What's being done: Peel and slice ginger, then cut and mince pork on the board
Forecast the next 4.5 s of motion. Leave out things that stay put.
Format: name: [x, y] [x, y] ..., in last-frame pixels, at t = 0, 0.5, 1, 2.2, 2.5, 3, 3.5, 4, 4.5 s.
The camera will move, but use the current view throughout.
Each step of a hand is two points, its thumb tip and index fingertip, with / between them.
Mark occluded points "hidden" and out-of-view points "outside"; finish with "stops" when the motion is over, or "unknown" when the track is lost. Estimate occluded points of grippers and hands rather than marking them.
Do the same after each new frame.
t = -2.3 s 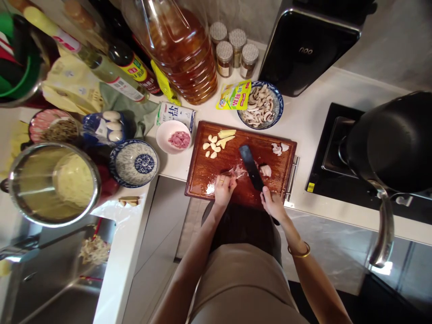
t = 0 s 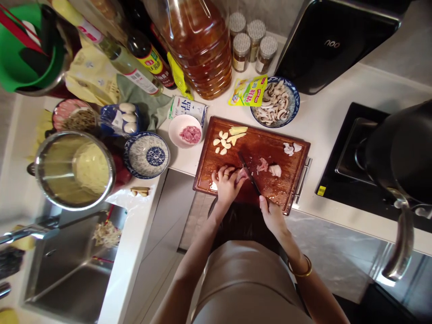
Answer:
black cleaver knife: [249, 175] [255, 180] [247, 184] [249, 183] [247, 183] [242, 180] [256, 177] [250, 183] [255, 178]
left hand: [244, 179]/[241, 172] [244, 185]/[243, 181] [244, 187]/[244, 186] [244, 187]/[245, 185] [244, 187]/[242, 188] [244, 187]/[243, 188] [244, 187]/[246, 183] stops
right hand: [262, 198]/[258, 199] [268, 201]/[265, 197] [263, 204]/[262, 201] [264, 202]/[262, 201] [263, 203]/[263, 200] [258, 200]/[261, 199] [271, 198]/[268, 197] [263, 200]/[266, 198] [269, 197]/[268, 196]

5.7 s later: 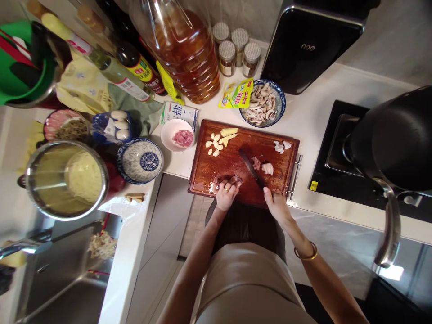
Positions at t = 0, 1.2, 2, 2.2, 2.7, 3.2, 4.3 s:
black cleaver knife: [252, 170] [250, 172] [243, 181] [243, 181] [243, 180] [242, 180] hidden
left hand: [238, 187]/[239, 184] [237, 189]/[238, 183] [235, 184]/[233, 183] [232, 179]/[230, 179] [238, 186]/[241, 179] stops
right hand: [264, 190]/[262, 185] [262, 191]/[260, 188] [256, 200]/[254, 200] [255, 199]/[253, 198] [255, 197]/[254, 194] [253, 198]/[254, 194] unknown

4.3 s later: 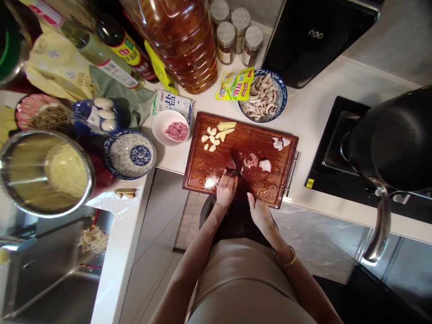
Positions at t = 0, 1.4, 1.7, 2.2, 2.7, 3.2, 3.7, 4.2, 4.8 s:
black cleaver knife: hidden [248, 170] [239, 176] [238, 178] [243, 173] [237, 177] [241, 175] [237, 176] [235, 174]

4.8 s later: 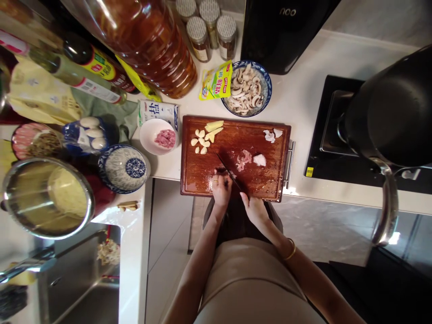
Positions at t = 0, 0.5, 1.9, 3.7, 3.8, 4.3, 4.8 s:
black cleaver knife: [229, 173] [249, 157] [239, 177] [235, 177] [234, 176] [231, 170] [241, 172]
right hand: [239, 191]/[241, 189] [265, 168]/[263, 183] [252, 195]/[250, 191] [249, 193]/[249, 189] [247, 194]/[248, 189] [247, 190]/[250, 194] [253, 192]/[252, 188]

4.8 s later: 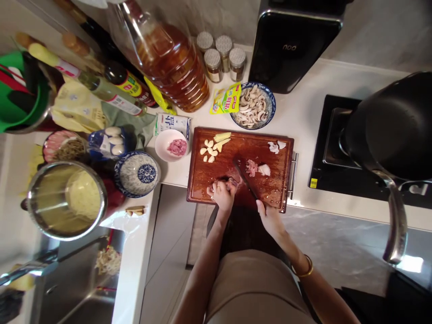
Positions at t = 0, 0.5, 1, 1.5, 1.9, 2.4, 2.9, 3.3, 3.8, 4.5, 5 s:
black cleaver knife: [246, 181] [235, 185] [248, 173] [231, 183] [228, 180] [245, 179] [229, 182] [245, 178] [233, 185] [240, 176] [235, 185]
right hand: [258, 201]/[257, 198] [246, 204]/[250, 203] [261, 195]/[256, 201] [247, 206]/[249, 205] [244, 204]/[248, 203] [255, 196]/[256, 195] [245, 204]/[252, 203] [255, 198]/[256, 198] [246, 205]/[249, 201] [250, 195]/[250, 197] [246, 204]/[247, 200]

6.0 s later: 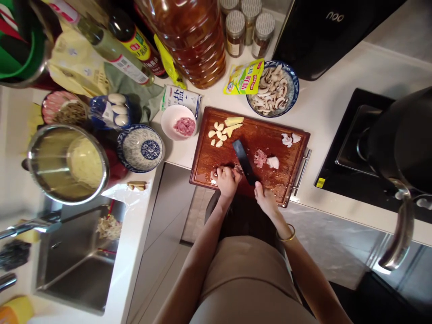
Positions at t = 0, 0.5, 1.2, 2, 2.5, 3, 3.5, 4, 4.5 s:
black cleaver knife: [244, 162] [249, 162] [254, 163] [237, 173] [235, 170] [252, 160] [241, 175] [245, 165] [237, 170]

